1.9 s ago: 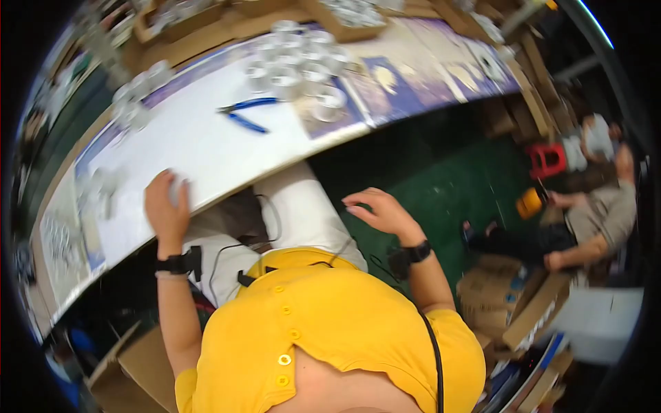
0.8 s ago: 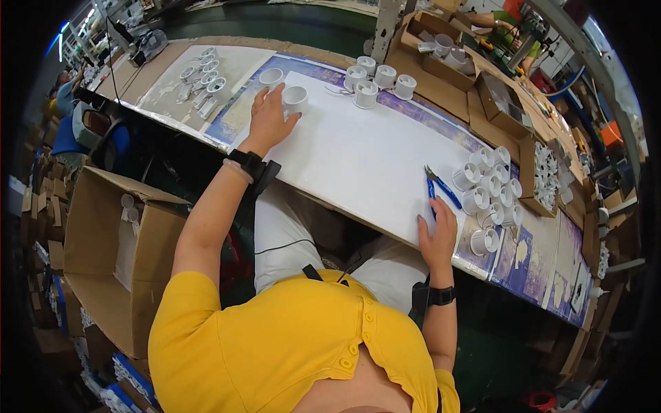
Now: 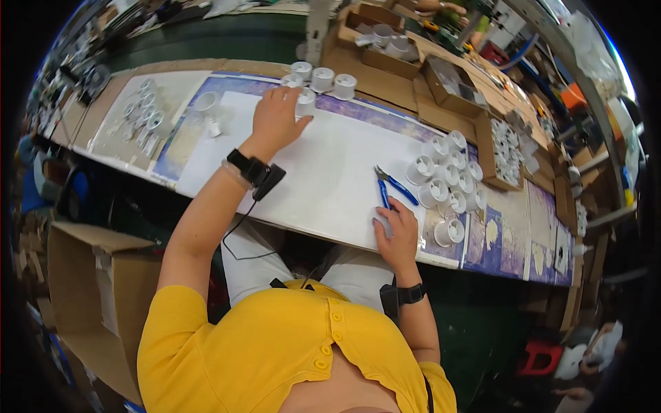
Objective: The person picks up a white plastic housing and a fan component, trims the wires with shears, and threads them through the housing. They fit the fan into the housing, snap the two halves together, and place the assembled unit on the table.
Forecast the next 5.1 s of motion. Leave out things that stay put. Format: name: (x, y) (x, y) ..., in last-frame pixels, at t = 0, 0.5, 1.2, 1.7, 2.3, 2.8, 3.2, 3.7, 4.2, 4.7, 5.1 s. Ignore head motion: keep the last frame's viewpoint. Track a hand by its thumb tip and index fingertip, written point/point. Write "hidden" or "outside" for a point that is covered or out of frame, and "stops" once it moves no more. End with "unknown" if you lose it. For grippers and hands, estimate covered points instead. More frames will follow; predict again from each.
white plastic fan housing with grille and handle: hidden hidden (269, 136) (269, 136) (269, 136) (269, 136) (269, 136) (269, 136) (269, 136) (275, 143) (289, 152)
white round fan component with wires: (306, 101) (303, 105) (331, 171) (330, 187) stops
blue-handled shears: (388, 185) (388, 185) (388, 185) (388, 185) (388, 185) (379, 179) (373, 186) (373, 188) (404, 193) (393, 194) (347, 190)
left hand: (305, 119)/(298, 90) (294, 112)/(303, 92) (331, 183)/(335, 146) (224, 271)/(234, 269) (115, 317)/(111, 322) outside outside outside (194, 167)/(204, 142) (269, 158)/(260, 137) (295, 175)/(291, 158)
right hand: (379, 220)/(381, 209) (378, 223)/(380, 209) (368, 220)/(367, 207) (333, 212)/(356, 179) (334, 213)/(349, 190) (370, 200)/(383, 182) (370, 201)/(387, 182) (372, 206)/(391, 186) (419, 197)/(392, 185) (410, 197)/(378, 190) (347, 209)/(354, 175)

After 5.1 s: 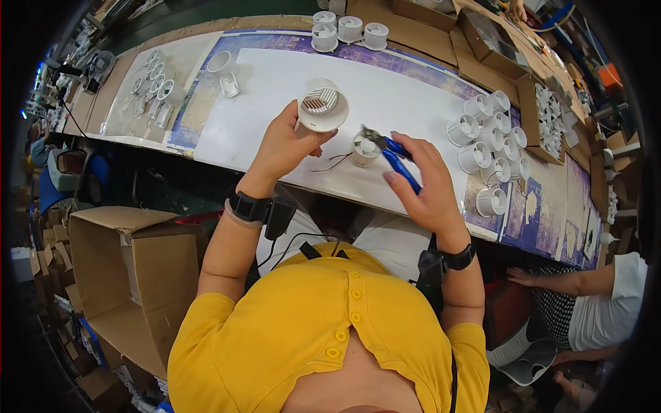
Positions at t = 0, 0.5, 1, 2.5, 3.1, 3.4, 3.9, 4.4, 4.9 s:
white plastic fan housing with grille and handle: (322, 107) (311, 107) (307, 118) (296, 119) (290, 118) stops
blue-handled shears: (390, 152) (366, 136) (344, 124) (317, 121) (337, 112) (347, 108) (363, 102) (362, 97) (367, 104)
left hand: (329, 134)/(324, 114) (311, 142)/(318, 100) (262, 99)/(311, 90) (259, 106)/(299, 97) (256, 110)/(297, 98) (254, 111)/(295, 98) stops
right hand: (390, 175)/(398, 135) (369, 160)/(383, 111) (361, 138)/(362, 104) (333, 128)/(335, 122) (340, 137)/(337, 129) (336, 138)/(331, 130) (338, 150)/(333, 132) (338, 145)/(330, 130) (340, 143)/(335, 131)

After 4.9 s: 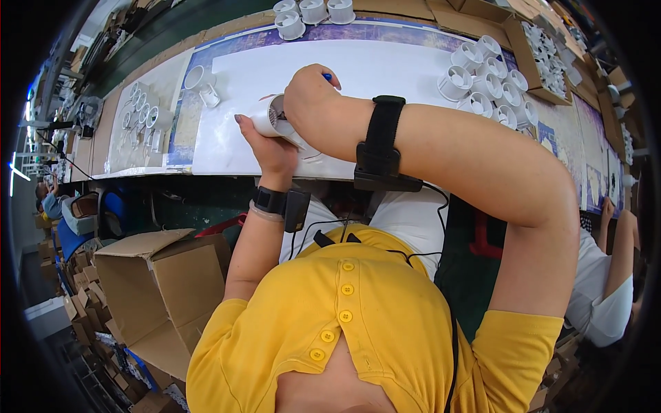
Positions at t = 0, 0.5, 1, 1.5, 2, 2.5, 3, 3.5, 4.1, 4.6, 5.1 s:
white plastic fan housing with grille and handle: (270, 116) (269, 117) (272, 125) (206, 129) (257, 110) (284, 106) (310, 111) (318, 113) (318, 110) (314, 110) (318, 97)
white round fan component with wires: (311, 151) (311, 151) (311, 151) (311, 151) (311, 151) (377, 92) (341, 92) (331, 99) (328, 95) (331, 115) (318, 132)
blue-handled shears: (326, 77) (280, 116) (345, 108) (403, 99) (417, 105) stops
left hand: (234, 117)/(272, 96) (234, 116)/(269, 95) (230, 121)/(267, 101) (212, 127)/(205, 109) (210, 109)/(255, 95) (246, 96)/(287, 86) (275, 87)/(323, 96) (280, 89)/(330, 103) (278, 87)/(332, 96) (278, 87)/(332, 96) (288, 87)/(321, 78)
right hand: (325, 125)/(318, 114) (316, 121)/(312, 115) (362, 130)/(361, 115) (399, 112)/(418, 99) (360, 129)/(373, 95) (367, 112)/(393, 69) (356, 102)/(365, 80) (359, 99)/(348, 97) (346, 109)/(353, 83) (345, 132)/(357, 109) (338, 143)/(336, 131)

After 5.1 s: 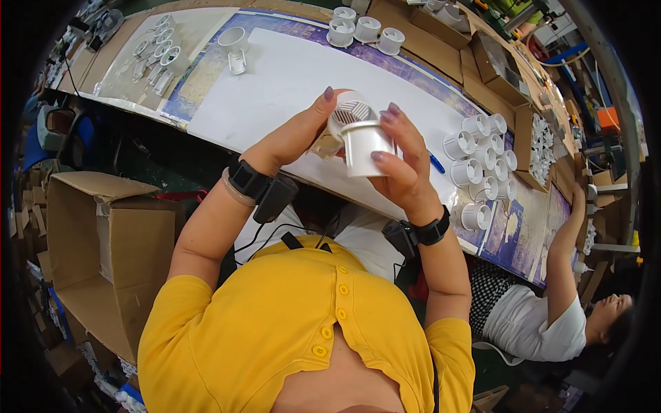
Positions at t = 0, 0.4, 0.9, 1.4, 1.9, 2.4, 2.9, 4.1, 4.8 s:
white plastic fan housing with grille and handle: (349, 112) (354, 107) (357, 119) (361, 123) (356, 124) (355, 122) (358, 125) stops
white round fan component with wires: (369, 149) (390, 136) (380, 156) (373, 160) (373, 160) (373, 160) (373, 160) (362, 160) (361, 161)
left hand: (331, 91)/(355, 96) (347, 123)/(345, 93) (346, 136)/(348, 112) (348, 140)/(351, 116) (345, 143)/(348, 118) (343, 143)/(346, 117) (343, 143)/(348, 117) (345, 139)/(355, 116) (346, 140)/(357, 119)
right hand: (355, 160)/(371, 151) (360, 143)/(408, 116) (358, 167)/(391, 134) (371, 145)/(374, 137) (362, 146)/(364, 138) (360, 148)/(360, 141) (364, 144)/(365, 137) (359, 150)/(360, 142) (359, 151)/(357, 143)

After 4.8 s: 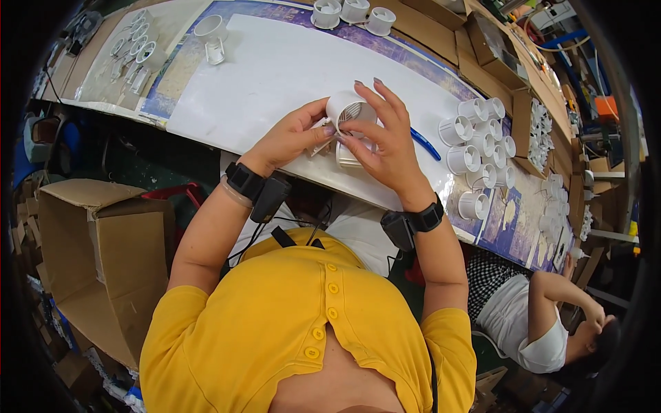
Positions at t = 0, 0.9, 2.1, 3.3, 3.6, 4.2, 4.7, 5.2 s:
white plastic fan housing with grille and handle: (350, 110) (348, 112) (338, 103) (346, 134) (345, 123) (351, 119) (350, 120) (351, 126)
white round fan component with wires: (350, 155) (348, 154) (348, 138) (364, 125) (363, 112) (361, 113) (354, 112) (354, 119)
left hand: (334, 129)/(346, 105) (332, 128)/(344, 108) (323, 117)/(328, 91) (349, 153)/(351, 118) (347, 143)/(350, 110) (336, 132)/(336, 120) (331, 129)/(332, 126) (322, 138)/(322, 136)
right hand: (349, 140)/(346, 132) (347, 139)/(348, 131) (348, 156)/(369, 121) (354, 80)/(374, 99) (372, 100)/(369, 83) (365, 129)/(348, 88) (367, 132)/(347, 91) (361, 140)/(343, 100)

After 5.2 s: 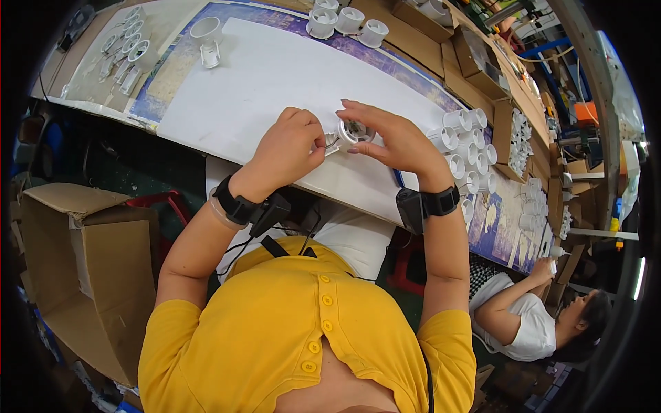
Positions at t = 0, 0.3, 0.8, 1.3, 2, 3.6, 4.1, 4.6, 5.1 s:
white plastic fan housing with grille and handle: (346, 135) (345, 134) (345, 148) (336, 147) (333, 132) (338, 145) (340, 155) stops
white round fan component with wires: (356, 129) (355, 129) (359, 132) (347, 126) (335, 113) (344, 125) hidden hidden hidden
left hand: (317, 146)/(317, 144) (326, 143)/(326, 128) (341, 114)/(360, 124) (336, 114)/(349, 118) (330, 115)/(336, 96) (345, 159)/(349, 112) (344, 172)/(352, 131) (346, 177)/(355, 138) (339, 173)/(352, 138)
right hand: (356, 149)/(340, 109) (355, 150)/(341, 113) (365, 128)/(347, 112) (356, 119)/(337, 112) (361, 128)/(358, 128) (351, 138)/(348, 139) (361, 118)/(366, 105) (379, 143)/(373, 122) (375, 118)/(364, 120)

